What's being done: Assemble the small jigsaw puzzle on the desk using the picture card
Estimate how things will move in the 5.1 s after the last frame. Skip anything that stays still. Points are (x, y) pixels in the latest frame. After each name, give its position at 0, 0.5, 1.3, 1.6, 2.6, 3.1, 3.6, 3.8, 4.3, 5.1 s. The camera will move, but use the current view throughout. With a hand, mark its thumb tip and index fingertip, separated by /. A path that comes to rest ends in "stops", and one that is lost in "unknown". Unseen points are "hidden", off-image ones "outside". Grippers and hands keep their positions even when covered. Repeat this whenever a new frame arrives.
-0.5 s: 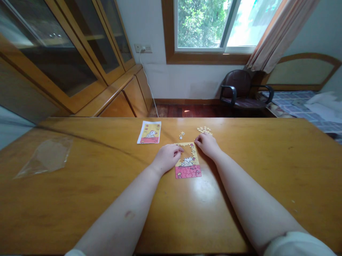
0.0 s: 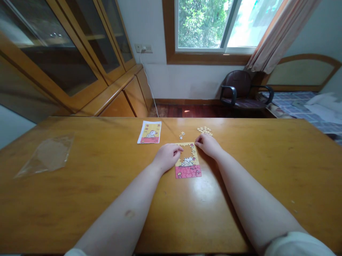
white patterned puzzle piece: (196, 143) (196, 143) (197, 144) (197, 144) (185, 153) (184, 154) (186, 156) (186, 156) hidden hidden
white patterned puzzle piece: (181, 137) (181, 137) (181, 137) (181, 137) (181, 137) (181, 137) (181, 137) (181, 137) (181, 137) (198, 143)
left hand: (178, 152)/(183, 152) (178, 151)/(183, 152) (178, 151)/(182, 152) (178, 151)/(182, 152) (185, 164)/(183, 142) (185, 164)/(183, 145) (184, 158)/(185, 154) (183, 158)/(185, 157) (176, 148)/(176, 141) (174, 146)/(176, 142)
right hand: (196, 143)/(197, 143) (196, 144)/(197, 143) (197, 148)/(199, 143) (197, 147)/(197, 141) (188, 155)/(185, 154) (187, 156)/(184, 153) (189, 150)/(186, 150) (191, 144)/(189, 144) (184, 146)/(183, 134) (201, 144)/(197, 144)

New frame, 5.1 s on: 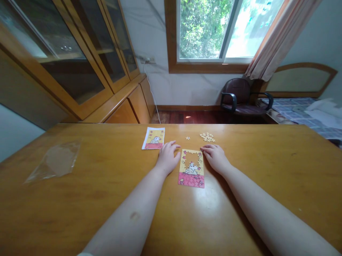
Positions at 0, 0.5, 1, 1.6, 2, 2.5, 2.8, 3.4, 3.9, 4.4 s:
white patterned puzzle piece: (201, 149) (206, 152) (203, 154) (203, 158) (202, 158) (193, 161) stops
left hand: (178, 152)/(180, 148) (192, 176)/(189, 152) (191, 169)/(184, 149) (190, 169)/(185, 149) (190, 169)/(185, 150) (189, 166)/(188, 154) (189, 166)/(188, 158) (189, 168)/(188, 158) (189, 166)/(190, 160) (189, 167)/(190, 161)
right hand: (204, 150)/(200, 150) (208, 152)/(207, 153) (205, 155)/(205, 154) (207, 158)/(206, 158) (205, 161)/(205, 161) (194, 163)/(193, 163) (195, 163)/(195, 164) (193, 161)/(192, 162) (196, 159)/(194, 160) (197, 158)/(198, 163)

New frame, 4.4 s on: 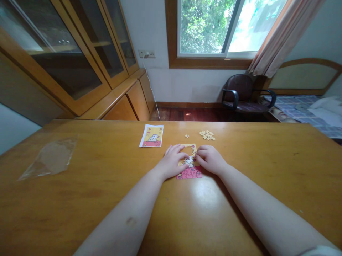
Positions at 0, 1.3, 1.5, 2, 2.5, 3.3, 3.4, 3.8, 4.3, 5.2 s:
yellow and white puzzle piece: (187, 136) (187, 137) (187, 138) (191, 163) (191, 159) (190, 160) (190, 161) (187, 159) (184, 159) (184, 160)
left hand: (188, 166)/(189, 160) (182, 153)/(183, 149) (181, 152)/(182, 148) (180, 152)/(181, 148) (179, 155)/(183, 152) (175, 158)/(183, 152) (175, 159)/(183, 151) (175, 159)/(181, 150) (176, 159)/(181, 148) (182, 160)/(182, 148)
right hand: (196, 156)/(197, 161) (187, 138)/(188, 138) (188, 139)/(188, 138) (194, 167)/(190, 165) (196, 165)/(191, 162) (192, 164)/(190, 163) (191, 163)/(190, 163) (189, 162)/(187, 162) (185, 162)/(184, 161) (187, 163)/(185, 165)

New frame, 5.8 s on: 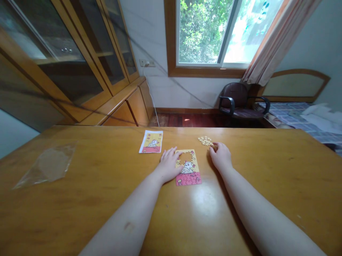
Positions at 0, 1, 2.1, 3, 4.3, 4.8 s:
right hand: (212, 147)/(213, 144) (206, 146)/(205, 145) (212, 149)/(207, 152) (208, 144)/(208, 136) (204, 144)/(201, 146) (199, 150)/(195, 145)

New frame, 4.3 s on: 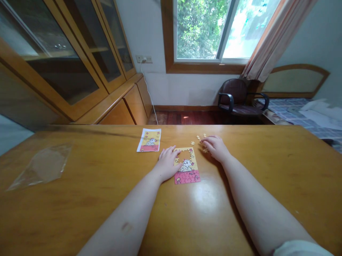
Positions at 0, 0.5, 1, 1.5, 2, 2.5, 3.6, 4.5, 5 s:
yellow puzzle piece: hidden hidden hidden hidden hidden hidden (200, 153) (199, 149) (184, 158)
left hand: (181, 164)/(180, 152) (181, 164)/(181, 152) (181, 164)/(181, 152) (181, 164)/(181, 152) (181, 164)/(181, 152) (181, 164)/(181, 153) (176, 156)/(176, 147) (176, 156)/(177, 149) (181, 159)/(182, 160)
right hand: (204, 142)/(200, 144) (198, 148)/(194, 143) (208, 139)/(204, 141) (212, 138)/(206, 141) (203, 139)/(199, 143) (204, 139)/(199, 139) (206, 162)/(200, 157) (198, 155)/(200, 153) (183, 159)/(188, 158)

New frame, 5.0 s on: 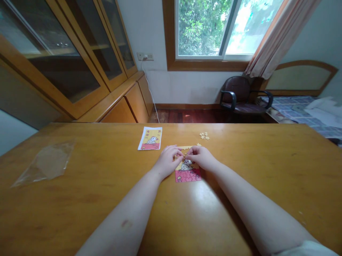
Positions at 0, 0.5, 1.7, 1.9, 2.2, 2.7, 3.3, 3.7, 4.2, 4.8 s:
left hand: (182, 157)/(183, 158) (181, 156)/(181, 160) (177, 155)/(179, 155) (176, 156)/(179, 153) stops
right hand: (184, 158)/(188, 157) (187, 157)/(182, 155) (187, 159)/(185, 161) stops

